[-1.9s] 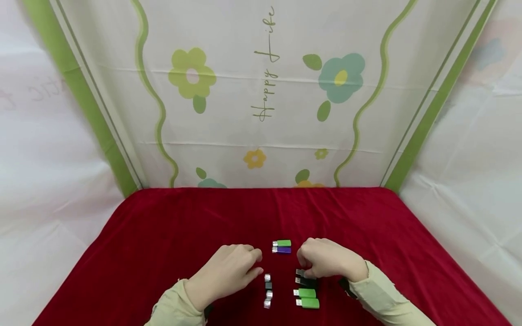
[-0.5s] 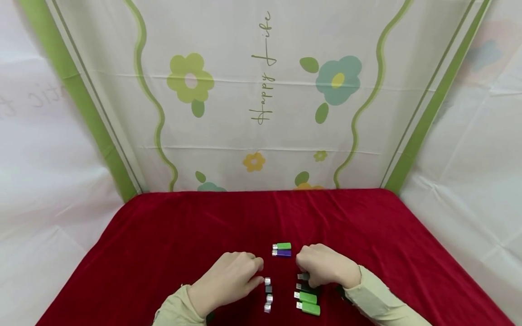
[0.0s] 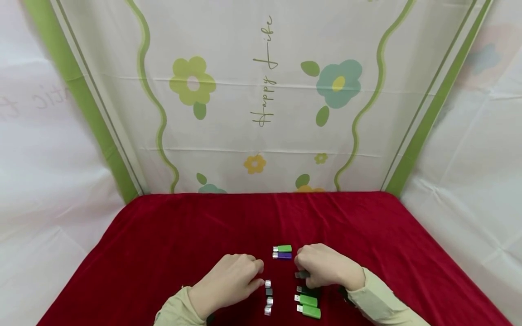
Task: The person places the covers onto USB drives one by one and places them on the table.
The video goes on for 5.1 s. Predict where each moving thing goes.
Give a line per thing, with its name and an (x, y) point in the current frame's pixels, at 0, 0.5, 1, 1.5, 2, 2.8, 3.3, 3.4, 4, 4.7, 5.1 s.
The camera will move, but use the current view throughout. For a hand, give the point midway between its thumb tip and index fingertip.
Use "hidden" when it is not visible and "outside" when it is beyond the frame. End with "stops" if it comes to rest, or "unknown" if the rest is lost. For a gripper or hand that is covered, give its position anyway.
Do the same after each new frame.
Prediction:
gray USB drive: (303, 274) (304, 267) (304, 266) (305, 266) (304, 267) (304, 267) (302, 262) (301, 260) (299, 259) (294, 269) (292, 271)
clear USB cap: (268, 283) (268, 283) hidden hidden hidden hidden (271, 255) (274, 255) (275, 259) (278, 269) (278, 271)
left hand: (258, 283) (263, 286) (265, 286) (268, 285) (272, 287) (274, 285) (274, 263) (275, 264) (276, 268) (280, 276) (280, 278)
right hand: (311, 279) (310, 272) (310, 272) (311, 271) (311, 273) (310, 272) (305, 268) (304, 266) (304, 266) (298, 276) (296, 279)

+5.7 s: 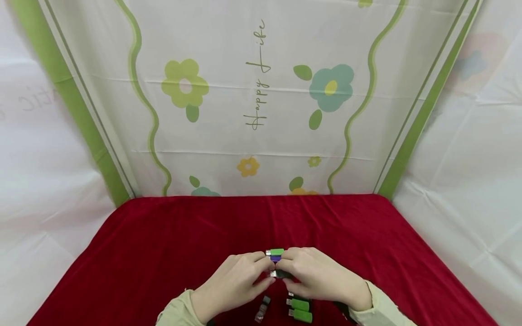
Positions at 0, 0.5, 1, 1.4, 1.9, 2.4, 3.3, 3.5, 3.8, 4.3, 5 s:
left hand: (273, 279) (272, 279) (272, 278) (270, 277) (270, 276) (267, 276) (252, 290) (253, 292) (255, 295) (253, 293) (256, 298)

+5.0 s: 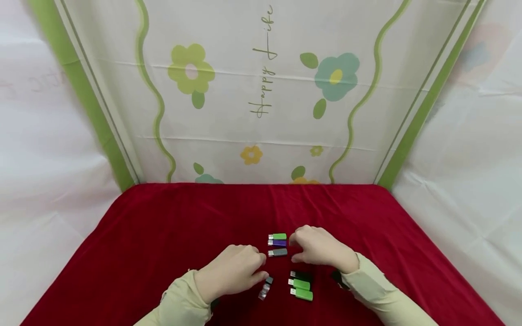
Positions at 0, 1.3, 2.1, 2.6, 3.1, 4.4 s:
black USB drive: (301, 275) (298, 269) (299, 270) (299, 271) (298, 271) (299, 262)
left hand: (261, 278) (261, 288) (263, 294) (263, 295) (263, 293) (259, 285)
right hand: (292, 258) (308, 268) (308, 272) (308, 271) (308, 273) (308, 268)

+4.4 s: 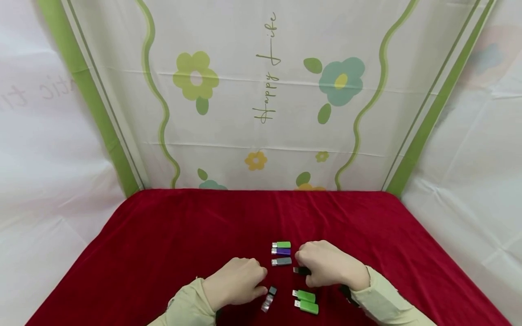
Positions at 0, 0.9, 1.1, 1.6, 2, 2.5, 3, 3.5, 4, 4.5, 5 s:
black USB drive: (302, 271) (305, 263) (306, 263) (305, 265) (306, 264) (305, 262) (304, 252) (303, 247) (302, 246) (299, 246) (297, 249)
black USB cap: (272, 291) (272, 291) (272, 291) (275, 290) (276, 290) (278, 283) (280, 256) (281, 248) stops
left hand: (261, 294) (268, 290) (271, 293) (271, 294) (273, 297) (277, 291) (282, 264) (281, 255) stops
right hand: (312, 277) (314, 269) (314, 269) (313, 271) (314, 270) (313, 268) (308, 259) (307, 253) (306, 251) (302, 250) (301, 253)

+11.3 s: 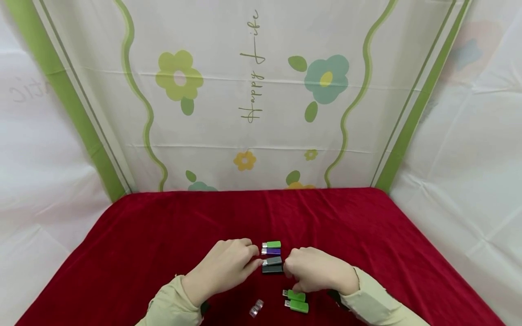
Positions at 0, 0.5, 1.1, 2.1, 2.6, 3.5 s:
green USB drive: (294, 295) (293, 294) (292, 292) (300, 262) (297, 265) (297, 259)
left hand: (256, 266) (257, 269) (256, 274) (260, 311) (261, 312) (263, 299)
right hand: (297, 291) (299, 292) (299, 293) (307, 268) (303, 270) (303, 265)

